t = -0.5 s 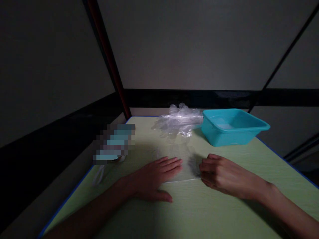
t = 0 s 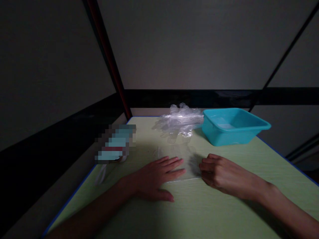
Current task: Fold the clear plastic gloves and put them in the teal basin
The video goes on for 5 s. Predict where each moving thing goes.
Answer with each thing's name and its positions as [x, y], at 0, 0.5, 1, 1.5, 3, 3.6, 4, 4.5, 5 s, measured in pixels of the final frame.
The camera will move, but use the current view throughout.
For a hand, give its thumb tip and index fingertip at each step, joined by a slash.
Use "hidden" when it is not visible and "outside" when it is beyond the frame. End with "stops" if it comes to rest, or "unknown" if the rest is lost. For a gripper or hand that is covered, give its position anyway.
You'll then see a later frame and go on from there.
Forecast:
clear plastic glove: [177, 163] [177, 163] [177, 162] [177, 159] [189, 163] [194, 178] [183, 175] [182, 166] [179, 167]
right hand: [203, 177]/[209, 181] [204, 177]/[205, 181] [202, 173]/[203, 178] [201, 166]/[201, 170] [214, 150]/[214, 151] [207, 144]/[208, 149] [196, 150]/[199, 155] [196, 147]/[195, 150] [189, 166]/[182, 149]

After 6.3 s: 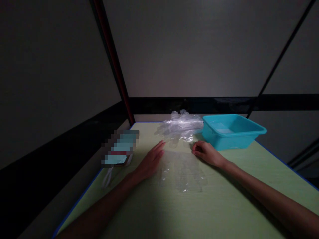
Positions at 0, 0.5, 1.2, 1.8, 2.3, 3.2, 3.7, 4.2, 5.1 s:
clear plastic glove: [181, 170] [184, 173] [184, 189] [181, 173] stops
left hand: [164, 151]/[166, 143] [163, 149]/[166, 144] [163, 151]/[166, 146] [165, 152]/[165, 144] [194, 182]/[186, 154] [174, 172]/[177, 151] [169, 154]/[175, 160] stops
right hand: [193, 152]/[193, 154] [200, 158]/[203, 161] [205, 191]/[193, 170] [200, 194]/[187, 152] [183, 173]/[183, 154] [200, 177]/[192, 168] [208, 198]/[215, 203] [207, 193]/[214, 199] [203, 192]/[197, 190]

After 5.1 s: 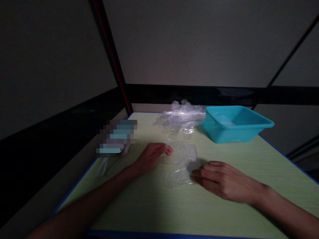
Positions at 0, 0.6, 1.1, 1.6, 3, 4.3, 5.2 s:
left hand: [168, 146]/[173, 153] [171, 148]/[178, 151] [187, 170]/[200, 164] [185, 173]/[198, 165] [175, 144]/[186, 157] [173, 145]/[186, 159] [173, 146]/[186, 159]
right hand: [202, 184]/[195, 181] [205, 186]/[192, 184] [204, 183]/[197, 184] [204, 180]/[196, 182] [196, 153]/[196, 155] [207, 158]/[195, 152] [188, 181]/[185, 153]

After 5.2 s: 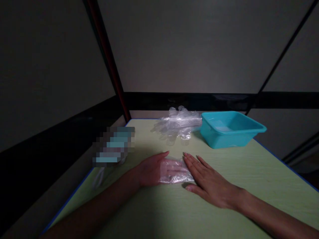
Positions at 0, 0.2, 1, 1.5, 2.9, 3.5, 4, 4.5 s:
left hand: [170, 153]/[184, 165] [168, 155]/[181, 166] [190, 171]/[187, 159] [200, 186]/[190, 158] [182, 185]/[174, 159] [175, 194]/[178, 163] [170, 191]/[180, 165] [163, 187]/[180, 168]

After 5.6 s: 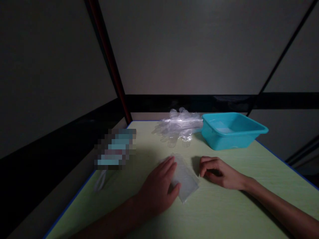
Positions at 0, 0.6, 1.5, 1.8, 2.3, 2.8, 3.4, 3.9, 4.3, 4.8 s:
clear plastic glove: [179, 177] [180, 174] [180, 175] [180, 174] [180, 175] [179, 175] [181, 172] stops
left hand: [176, 185]/[179, 166] [183, 200]/[189, 173] [191, 218]/[198, 183] unknown
right hand: [206, 174]/[202, 182] [210, 178]/[198, 184] [211, 182]/[201, 188] [212, 179]/[199, 185] [210, 180]/[199, 187] [210, 181]/[201, 189] [209, 183]/[203, 192] [203, 181]/[202, 183] [200, 180]/[203, 184] [201, 182]/[202, 186]

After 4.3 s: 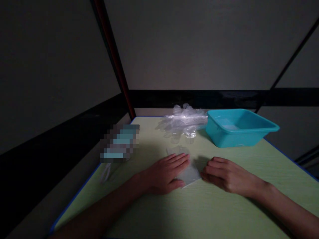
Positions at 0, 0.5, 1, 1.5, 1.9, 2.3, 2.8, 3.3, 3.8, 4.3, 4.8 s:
clear plastic glove: [184, 167] [184, 167] [183, 167] [183, 162] [183, 163] [183, 162] [183, 155] [179, 155] stops
left hand: [185, 186]/[193, 163] [186, 188]/[192, 163] [176, 185]/[190, 169] [182, 180]/[193, 169] [182, 177]/[193, 168] [182, 176]/[195, 166] [179, 161]/[183, 157] [172, 153]/[169, 143] [171, 153]/[170, 143] [171, 151]/[169, 143] [163, 153]/[165, 144]
right hand: [204, 177]/[206, 180] [205, 179]/[205, 183] [204, 179]/[206, 184] [204, 175]/[201, 177] [198, 179]/[190, 167] [194, 169]/[189, 162] [188, 157]/[192, 159] [185, 153]/[189, 147] [186, 156]/[182, 146] [176, 176]/[174, 151] [176, 174]/[175, 150]

